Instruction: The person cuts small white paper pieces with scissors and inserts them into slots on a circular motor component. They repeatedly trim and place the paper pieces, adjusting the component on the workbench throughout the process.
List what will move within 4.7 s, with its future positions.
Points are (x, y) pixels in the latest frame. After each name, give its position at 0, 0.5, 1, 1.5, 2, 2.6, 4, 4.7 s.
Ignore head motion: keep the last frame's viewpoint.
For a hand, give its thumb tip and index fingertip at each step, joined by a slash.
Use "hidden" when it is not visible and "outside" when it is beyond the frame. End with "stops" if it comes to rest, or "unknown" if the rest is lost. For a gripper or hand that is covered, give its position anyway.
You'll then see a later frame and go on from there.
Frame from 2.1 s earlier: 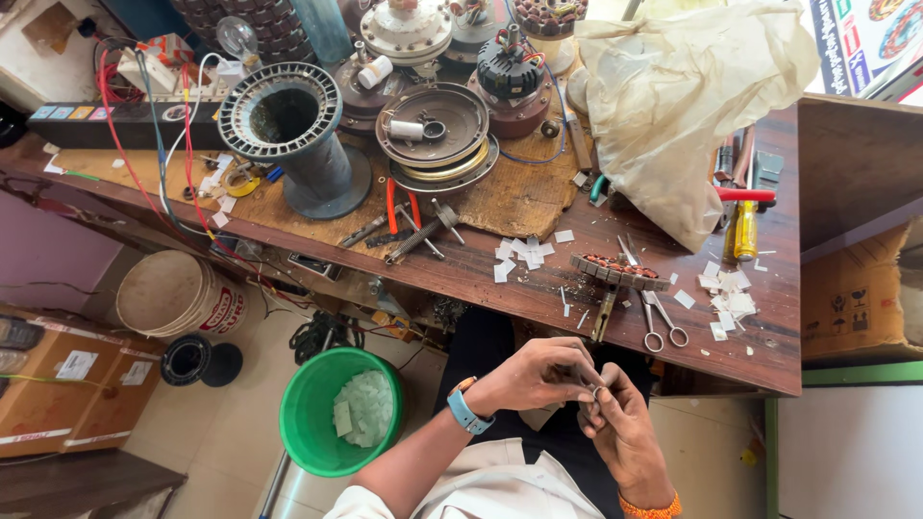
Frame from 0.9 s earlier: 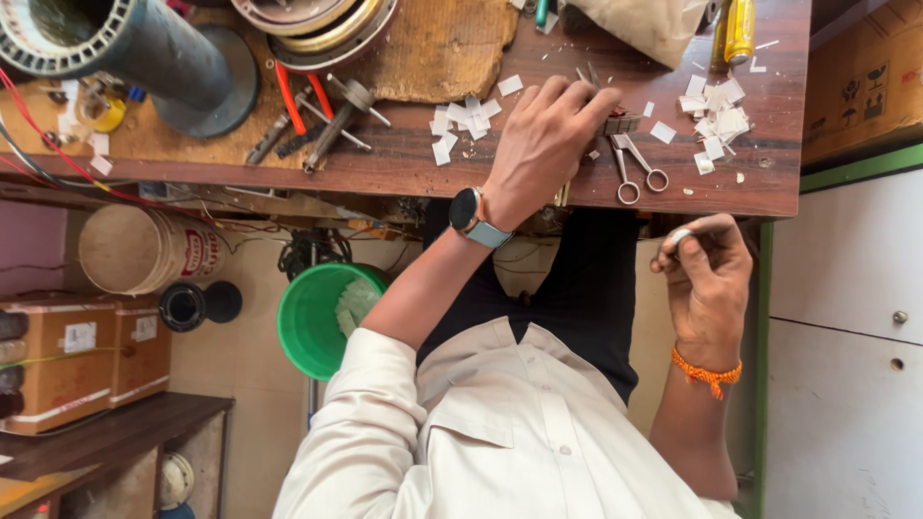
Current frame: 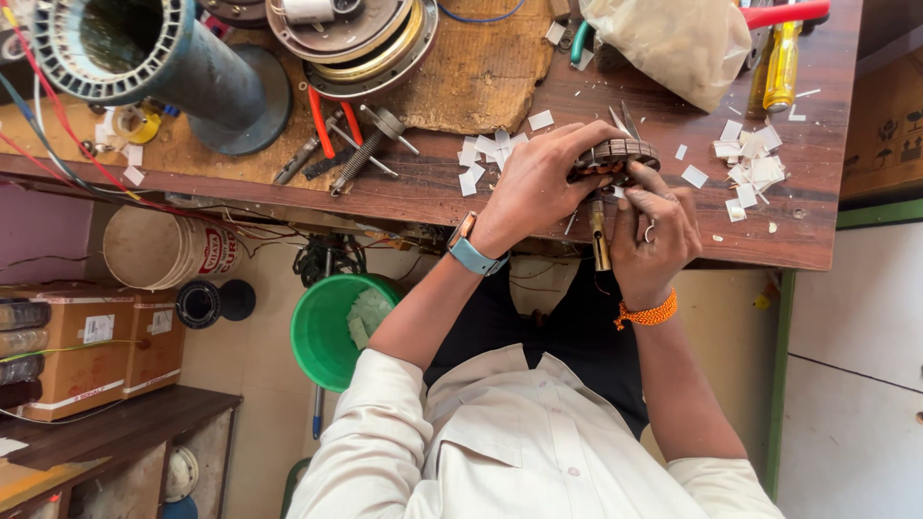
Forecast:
round motor stator with copper windings and shaft: (614, 157) (610, 248) (572, 208) (552, 229) (573, 248) (537, 252) (546, 204) (552, 216)
green-handled screwdriver: hidden hidden hidden hidden hidden (659, 42) (731, 23) (636, 231)
small white paper piece: (619, 192) (616, 276) (597, 210) (582, 156) stops
left hand: (606, 176)/(621, 131) (608, 264)/(622, 230) (579, 223)/(593, 164) (538, 245)/(570, 221) (549, 268)/(592, 236) (524, 283)/(557, 250) (555, 227)/(557, 183) (567, 236)/(572, 188)
right hand: (624, 190)/(634, 193) (624, 272)/(637, 276) (623, 143)/(628, 108) (801, 331)/(792, 313) (685, 96)/(773, 14) outside (776, 11)/(761, 5) (624, 226)/(715, 191)

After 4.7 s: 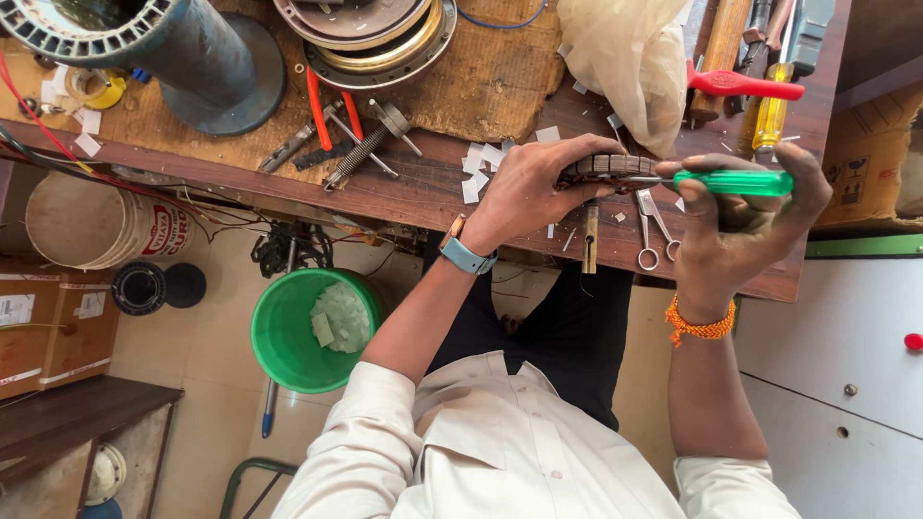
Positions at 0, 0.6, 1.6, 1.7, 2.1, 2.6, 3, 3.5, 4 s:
round motor stator with copper windings and shaft: (609, 170) (602, 166) (571, 182) (564, 180) (568, 210) (576, 209) (589, 176) (580, 145) (584, 136)
green-handled screwdriver: (707, 182) (693, 176) hidden hidden hidden (688, 12) stops
small white paper piece: (614, 121) (614, 121) (614, 121) (614, 121) (614, 121) (614, 121) (616, 140) (618, 169) (590, 169)
left hand: (610, 194)/(623, 147) (606, 185)/(615, 144) (565, 200)/(576, 162) (549, 203)/(559, 164) (536, 235)/(570, 202) (547, 234)/(579, 200) (574, 200)/(590, 156) (581, 161)/(581, 120) (581, 157)/(585, 129)
right hand: (682, 181)/(772, 151) (671, 171)/(738, 142) (750, 137)/(759, 116) (743, 167)/(742, 153) (695, 207)/(694, 194) (630, 130)/(621, 112) (624, 96)/(615, 90) (623, 163)/(628, 164) (600, 161)/(609, 162)

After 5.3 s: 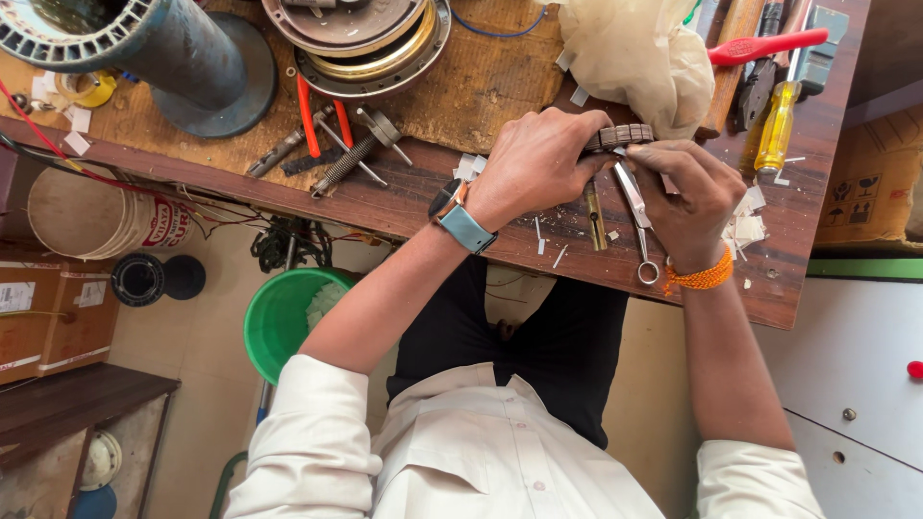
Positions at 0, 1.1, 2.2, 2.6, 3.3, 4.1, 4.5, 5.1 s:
round motor stator with copper windings and shaft: (611, 138) (611, 134) (609, 148) (602, 221) (618, 232) (602, 234) (605, 234) (598, 221)
left hand: (608, 163)/(602, 137) (601, 156)/(596, 130) (594, 172)/(593, 152) (582, 242)/(611, 194) (602, 260)/(621, 208) (588, 255)/(595, 216) (601, 269)/(600, 217) (590, 253)/(589, 213)
right hand: (630, 153)/(638, 150) (631, 165)/(618, 150) (613, 176)/(611, 172) (600, 238)/(628, 205) (615, 257)/(647, 210) (596, 256)/(636, 209) (600, 245)/(626, 217) (597, 241)/(619, 224)

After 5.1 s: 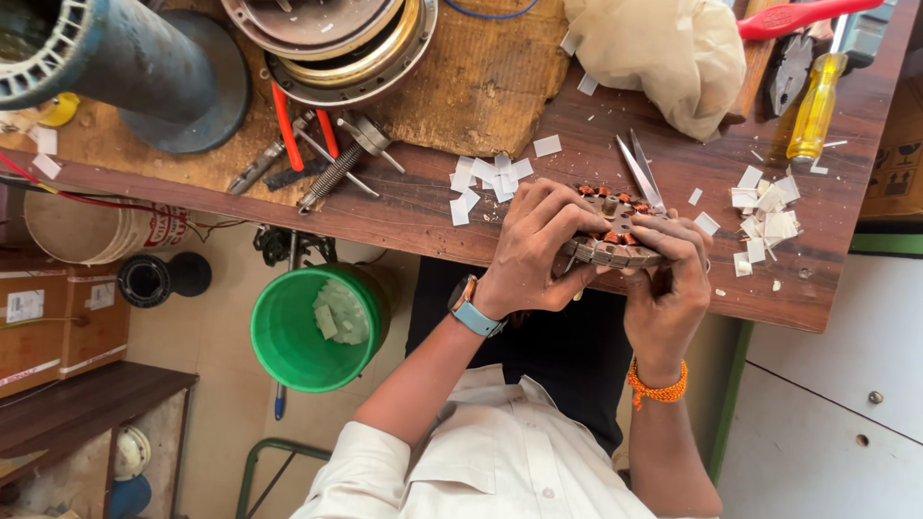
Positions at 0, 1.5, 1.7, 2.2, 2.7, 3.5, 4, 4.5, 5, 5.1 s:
round motor stator with copper windings and shaft: (613, 231) (602, 235) (608, 219) (611, 206) (620, 220) (597, 257) (595, 254) (587, 243) (605, 220) (602, 209)
green-handled screwdriver: hidden hidden hidden hidden hidden hidden outside outside (720, 140) (721, 172)
left hand: (604, 265)/(603, 224) (586, 254)/(584, 221) (605, 236)/(595, 205) (615, 227)/(598, 197) (622, 237)/(602, 210) (577, 273)/(591, 240) (578, 280)/(590, 249) (568, 276)/(580, 248) (592, 246)/(604, 203) (588, 236)/(600, 192)
right hand: (611, 252)/(636, 231) (640, 257)/(664, 219) (639, 254)/(661, 238) (633, 241)/(641, 205) (639, 241)/(643, 220) (616, 259)/(643, 252) (628, 281)/(629, 242) outside outside outside

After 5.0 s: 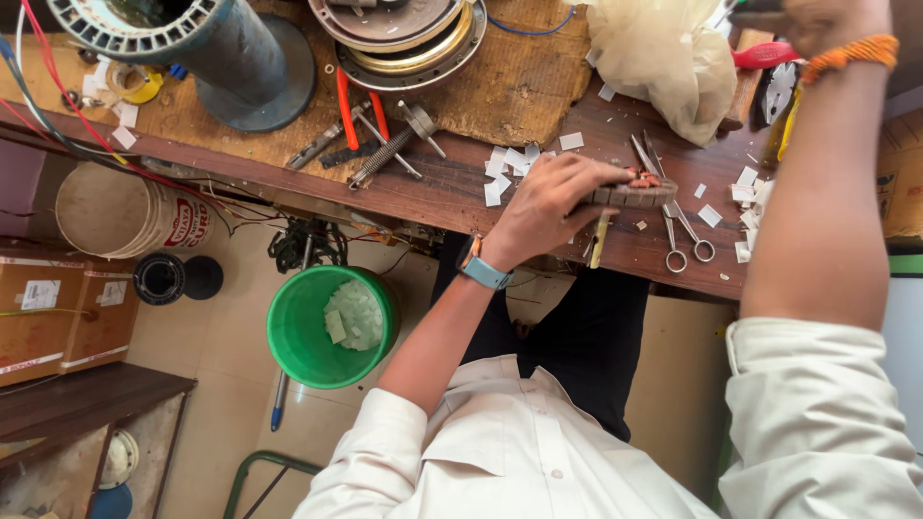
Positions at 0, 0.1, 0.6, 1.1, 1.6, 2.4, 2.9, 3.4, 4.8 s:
green-handled screwdriver: (727, 122) (729, 146) (739, 286) (685, 245) (688, 269) (705, 251) (664, 279) (730, 62) hidden
left hand: (616, 215)/(630, 171) (612, 207)/(626, 163) (606, 219)/(625, 180) (613, 221)/(637, 181) (621, 215)/(638, 178) (604, 207)/(627, 175) (613, 213)/(632, 175) (606, 211)/(627, 178) (639, 251)/(636, 174)
right hand: outside outside (715, 281)/(751, 273) (653, 237)/(679, 226) (649, 242)/(666, 239) (665, 240)/(766, 233) (642, 251)/(675, 258) (777, 88)/(834, 38) (812, 237)/(804, 234)

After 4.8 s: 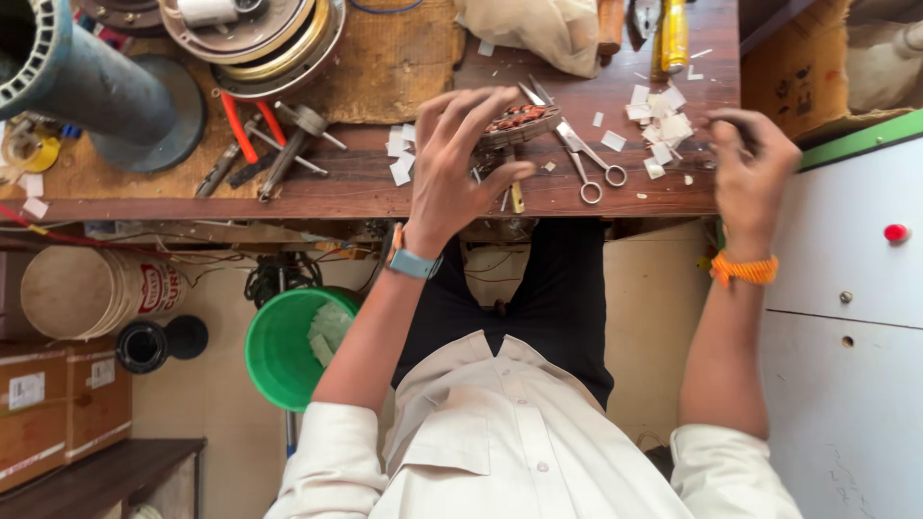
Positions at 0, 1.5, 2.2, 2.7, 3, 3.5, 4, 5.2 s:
round motor stator with copper windings and shaft: (512, 127) (492, 131) (495, 127) (517, 121) (483, 110) stops
steel scissors: (571, 140) (571, 140) (571, 140) (571, 140) (571, 140) (571, 140) (565, 163) (687, 216)
small white paper piece: hidden (595, 264) (600, 255) (604, 259) (587, 268) (514, 238) (502, 178) hidden
left hand: (537, 172)/(508, 95) (556, 294)/(556, 249) (484, 162)/(486, 115) (520, 152)/(528, 104) (496, 189)/(497, 160) (516, 247)/(520, 225) (499, 188)/(499, 171) (562, 148)/(565, 127)
right hand: (715, 122)/(709, 122) (603, 263)/(606, 253) (600, 255)/(614, 254) (604, 262)/(615, 259) (585, 269)/(598, 269) (596, 189)/(608, 173) (607, 220)/(637, 166) (657, 233)/(671, 231)

